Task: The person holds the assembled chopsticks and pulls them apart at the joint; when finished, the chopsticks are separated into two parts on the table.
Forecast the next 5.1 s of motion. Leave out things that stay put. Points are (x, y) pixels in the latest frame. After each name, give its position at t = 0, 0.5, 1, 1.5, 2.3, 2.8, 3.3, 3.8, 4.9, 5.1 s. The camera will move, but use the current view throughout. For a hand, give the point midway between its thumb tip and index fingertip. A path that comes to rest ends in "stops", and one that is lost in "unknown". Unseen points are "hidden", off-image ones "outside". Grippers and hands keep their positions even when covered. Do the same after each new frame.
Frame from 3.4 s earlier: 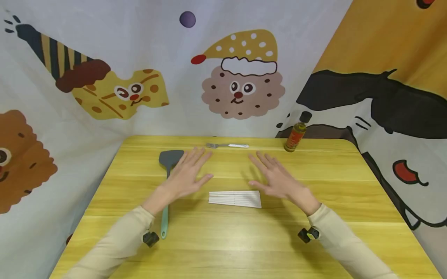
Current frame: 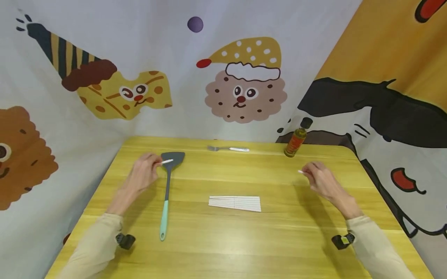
white chopstick tip half: (164, 162) (202, 158) (216, 157) stops
white chopstick handle half: (305, 174) (272, 166) (257, 158) stops
white chopstick tip half: (221, 197) (221, 197) (221, 197) (221, 197) (221, 197) (221, 197) (227, 194) (227, 190) (179, 174) (170, 171)
white chopstick handle half: (247, 197) (247, 197) (247, 197) (247, 197) (247, 197) (247, 197) (242, 195) (241, 189) (287, 178) (295, 176)
left hand: (166, 164) (202, 159) (217, 157) (219, 157) (221, 179) (229, 195) (229, 196) (228, 192) unknown
right hand: (300, 173) (271, 165) (255, 159) (251, 158) (244, 178) (241, 195) (240, 195) (242, 190) unknown

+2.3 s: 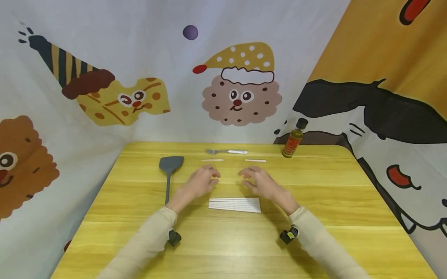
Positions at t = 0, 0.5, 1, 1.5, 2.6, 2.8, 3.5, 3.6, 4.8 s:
white chopstick tip half: (221, 198) (221, 198) (226, 196) (226, 192) (178, 177) (169, 174) (203, 166) (206, 165) (216, 162)
white chopstick handle half: (247, 198) (247, 198) (240, 196) (240, 190) (284, 178) (292, 176) (269, 171) (267, 170) (252, 163)
left hand: (220, 181) (228, 197) (228, 197) (227, 194) unknown
right hand: (242, 180) (240, 196) (239, 197) (240, 191) unknown

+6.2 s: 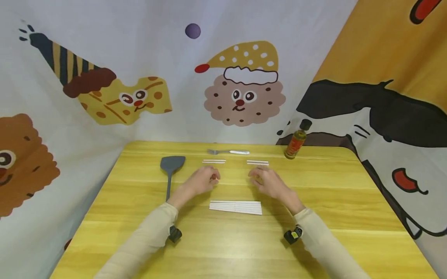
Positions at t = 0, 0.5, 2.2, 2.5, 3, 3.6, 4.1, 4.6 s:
white chopstick tip half: (222, 201) (222, 201) (222, 178) (211, 172) (192, 163) (208, 164) (214, 168) (213, 167)
white chopstick handle half: (248, 202) (248, 202) (241, 178) (256, 175) (278, 171) (266, 167) (257, 167) (255, 167)
left hand: (219, 182) (223, 195) (215, 177) unknown
right hand: (251, 179) (245, 199) (248, 178) unknown

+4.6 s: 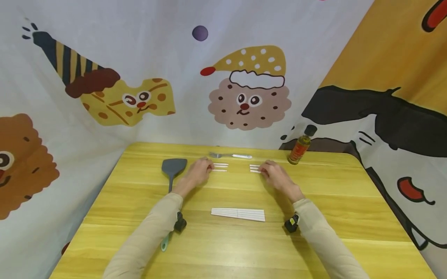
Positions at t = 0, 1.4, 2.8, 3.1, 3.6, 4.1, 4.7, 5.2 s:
white chopstick tip half: (225, 208) (225, 208) (229, 205) (228, 203) (226, 197) (181, 169) (209, 171) (216, 171)
white chopstick handle half: (251, 210) (251, 210) (248, 206) (247, 203) (246, 197) (297, 185) (273, 176) (262, 174)
left hand: (213, 170) (222, 190) (230, 206) (229, 205) (226, 198) (179, 174) (209, 171) (215, 171)
right hand: (262, 172) (254, 188) (247, 206) (248, 203) (248, 198) (299, 186) (276, 176) (264, 174)

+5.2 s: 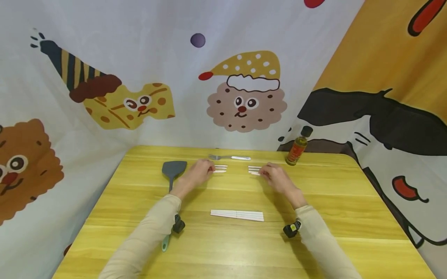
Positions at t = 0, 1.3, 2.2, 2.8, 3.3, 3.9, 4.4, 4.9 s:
white chopstick tip half: (223, 211) (223, 211) (223, 211) (223, 211) (225, 210) (224, 205) (222, 200) (166, 178)
white chopstick handle half: (250, 212) (250, 212) (250, 212) (250, 212) (246, 211) (245, 203) (243, 201) (295, 186)
left hand: (214, 172) (215, 174) (219, 193) (222, 207) (223, 210) (224, 207) (220, 201) (162, 184)
right hand: (262, 175) (258, 176) (251, 189) (250, 208) (248, 209) (249, 204) (248, 201) (298, 187)

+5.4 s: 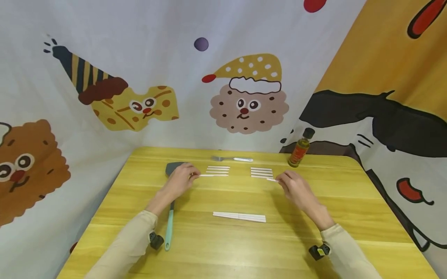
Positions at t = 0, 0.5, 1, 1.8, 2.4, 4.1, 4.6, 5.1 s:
white chopstick tip half: (203, 176) (211, 178) (216, 179) stops
white chopstick handle half: (276, 181) (264, 178) stops
white chopstick handle half: (252, 215) (252, 215) (252, 215) (252, 215) (252, 215) (247, 211) (247, 204) (286, 187)
left hand: (200, 176) (209, 178) (213, 179) (215, 179) (215, 180) (225, 211) (225, 206) unknown
right hand: (279, 181) (268, 179) (264, 180) (264, 181) (260, 182) (248, 212) (251, 205) (289, 188)

